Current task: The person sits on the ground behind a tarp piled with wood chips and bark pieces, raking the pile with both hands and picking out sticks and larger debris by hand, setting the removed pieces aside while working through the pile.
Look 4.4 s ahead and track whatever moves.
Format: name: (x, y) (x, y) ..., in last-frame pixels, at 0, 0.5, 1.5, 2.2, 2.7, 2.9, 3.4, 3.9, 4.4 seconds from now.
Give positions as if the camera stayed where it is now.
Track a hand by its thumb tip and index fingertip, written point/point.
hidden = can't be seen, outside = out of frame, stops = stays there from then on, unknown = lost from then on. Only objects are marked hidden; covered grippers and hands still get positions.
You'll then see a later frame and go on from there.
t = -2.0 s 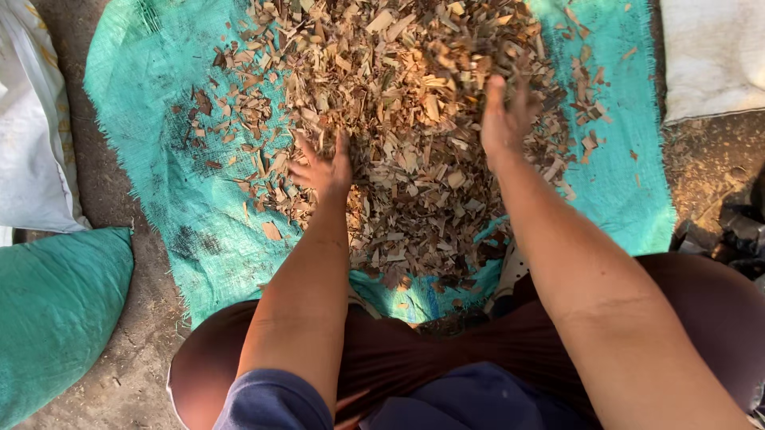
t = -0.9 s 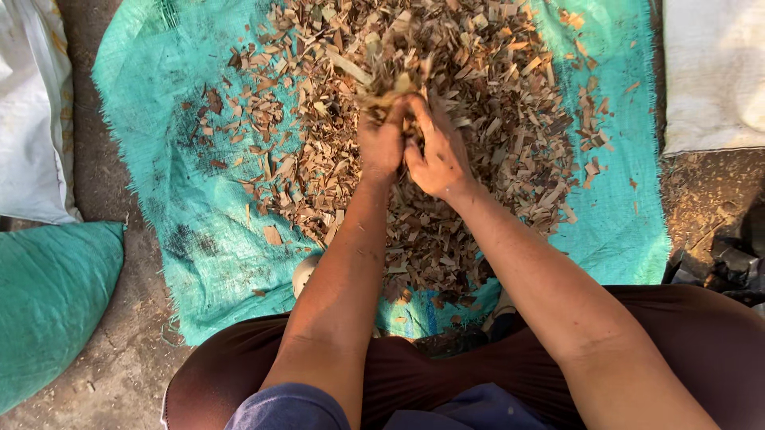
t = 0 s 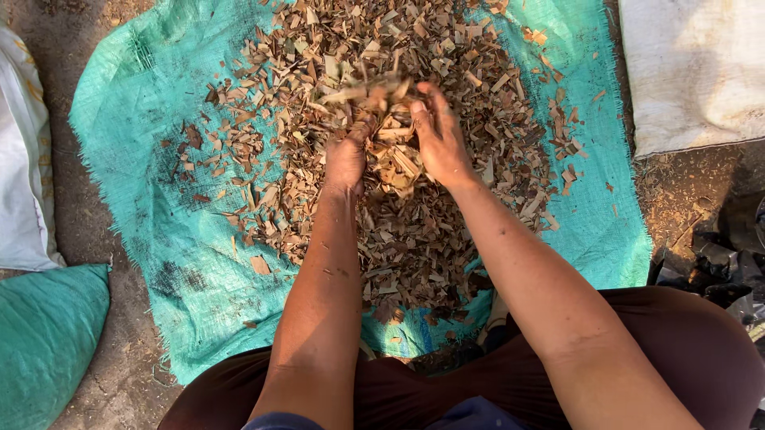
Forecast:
pile of wood chips and dry leaves: (392, 129) (400, 133) (405, 143) (398, 144) (407, 149) (402, 145) (405, 141) (402, 151) (406, 173)
left hand: (370, 125)/(366, 119) (388, 139)/(398, 121) (411, 143)/(405, 123) (389, 119)/(367, 127) (402, 130)/(407, 131) (394, 137)/(399, 138) (353, 126)/(354, 115) (335, 152)/(325, 152) (362, 189)/(352, 195)
right hand: (415, 108)/(419, 87) (412, 113)/(405, 105) (412, 115)/(411, 131) (405, 129)/(404, 132) (439, 98)/(433, 102) (411, 119)/(418, 124) (455, 108)/(451, 123) (464, 123)/(466, 126) (450, 168)/(462, 175)

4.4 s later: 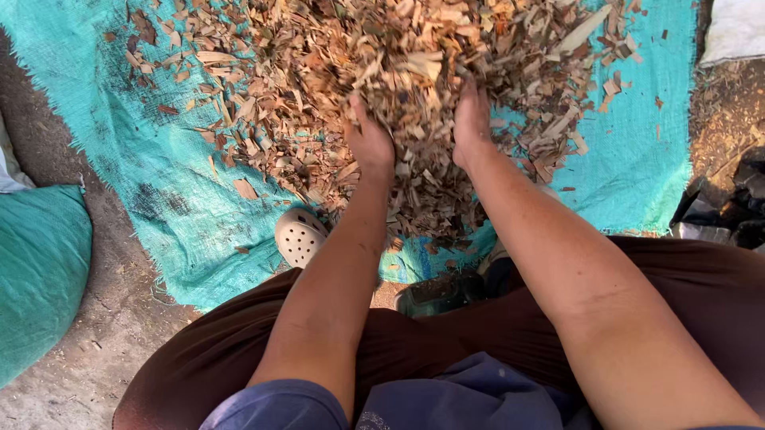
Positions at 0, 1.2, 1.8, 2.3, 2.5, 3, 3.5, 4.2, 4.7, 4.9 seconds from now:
pile of wood chips and dry leaves: (412, 78) (406, 67) (414, 37) outside outside (406, 10) outside outside outside outside
left hand: (356, 99)/(345, 107) (392, 124)/(370, 145) (252, 56)/(223, 73) outside outside outside outside outside outside outside
right hand: (470, 71)/(483, 82) (442, 128)/(469, 126) (593, 23)/(619, 27) outside outside outside (401, 31)/outside outside outside outside

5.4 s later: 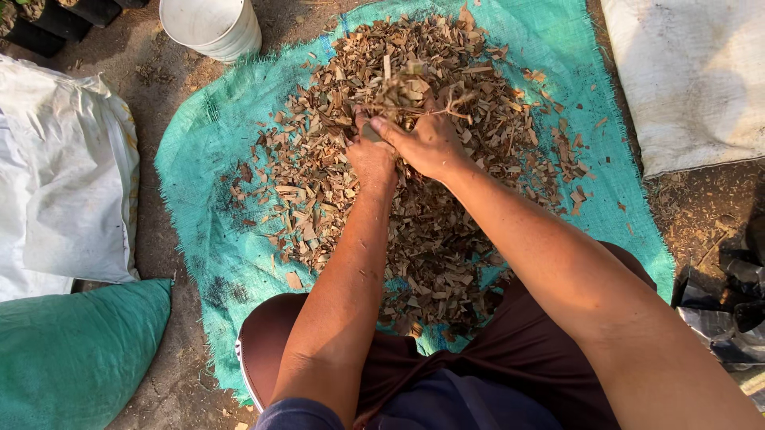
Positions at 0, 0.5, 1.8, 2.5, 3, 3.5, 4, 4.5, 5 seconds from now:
pile of wood chips and dry leaves: (404, 137) (404, 139) (402, 145) (400, 144) (405, 150) (403, 150) (397, 148) (402, 151) (401, 154)
left hand: (372, 120)/(360, 111) (367, 108)/(369, 105) (370, 110)/(376, 112) (381, 112)/(392, 112) (404, 128)/(398, 120) (360, 111)/(366, 113) (352, 115)/(386, 143) (390, 124)/(391, 129) (377, 126)/(387, 120)
right hand: (391, 134)/(425, 152) (411, 121)/(399, 104) (410, 122)/(396, 117) (405, 121)/(397, 130) (405, 116)/(416, 115) (424, 96)/(423, 110) (400, 139)/(402, 139) (418, 106)/(417, 112) (409, 105)/(418, 97)

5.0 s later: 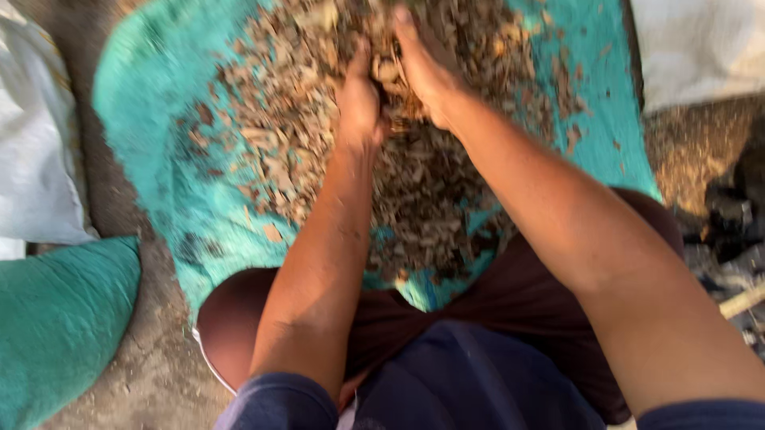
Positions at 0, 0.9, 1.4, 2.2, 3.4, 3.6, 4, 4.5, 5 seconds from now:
pile of wood chips and dry leaves: (392, 96) (393, 123) (401, 115) (397, 113) (411, 177) (412, 179) (410, 139) (396, 123) (398, 107)
left hand: (364, 61)/(375, 55) (388, 87)/(392, 92) (390, 85)/(399, 75) (379, 74)/(382, 64) (365, 229)/(354, 250) (409, 240)/(409, 253) (390, 146)/(389, 139) (304, 114)/(298, 124) (380, 93)/(360, 69)
right hand: (404, 29)/(412, 23) (397, 71)/(406, 62) (424, 32)/(409, 44) (432, 38)/(452, 11) (474, 204)/(505, 213) (430, 239)/(456, 238) (438, 141)/(452, 128) (505, 98)/(512, 102) (404, 85)/(411, 63)

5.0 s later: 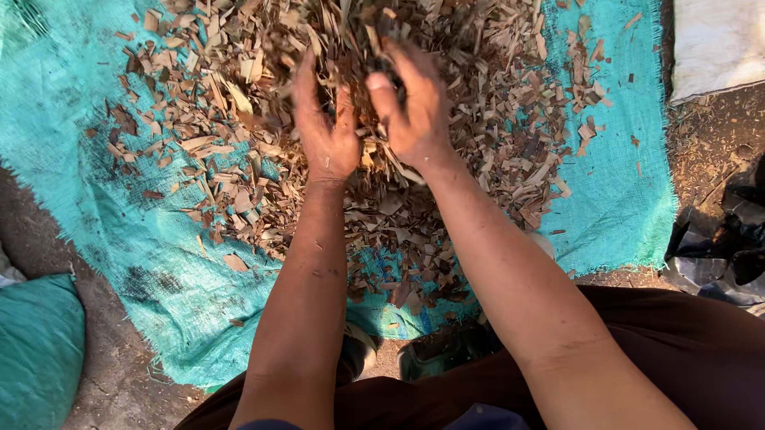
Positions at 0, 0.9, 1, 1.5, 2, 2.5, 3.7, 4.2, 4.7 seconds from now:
pile of wood chips and dry leaves: (371, 107) (363, 94) (364, 84) (360, 94) (354, 96) (387, 103) (370, 99) (374, 106) (367, 103)
left hand: (344, 91)/(311, 48) (314, 76)/(297, 69) (323, 68)/(288, 61) (299, 83)/(309, 92) (327, 54)/(304, 88) (389, 63)/(325, 56) (333, 54)/(349, 51) (309, 44)/(328, 30) (311, 61)/(350, 63)
right hand: (379, 78)/(386, 40) (401, 37)/(425, 3) (373, 81)/(390, 34) (353, 171)/(322, 113) (384, 91)/(371, 60) (398, 42)/(439, 57) (375, 62)/(399, 69) (394, 47)/(397, 59) (384, 97)/(387, 78)

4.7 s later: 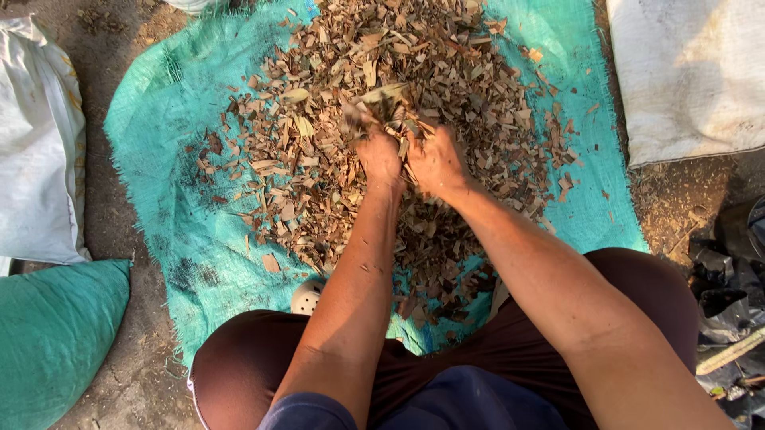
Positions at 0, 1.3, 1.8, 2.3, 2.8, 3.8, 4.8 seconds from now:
pile of wood chips and dry leaves: (400, 134) (403, 139) (410, 148) (402, 135) (390, 123) (398, 128) (411, 150)
left hand: (370, 103)/(392, 110) (417, 156)/(403, 117) (358, 172)/(329, 196) (312, 104)/(283, 111) (355, 77)/(340, 87) (389, 132)/(374, 138) (419, 111)/(400, 114)
right hand: (413, 129)/(415, 120) (423, 116)/(424, 118) (475, 150)/(498, 161) (498, 66)/(507, 64) (422, 51)/(427, 57) (414, 139)/(415, 101) (435, 98)/(468, 72)

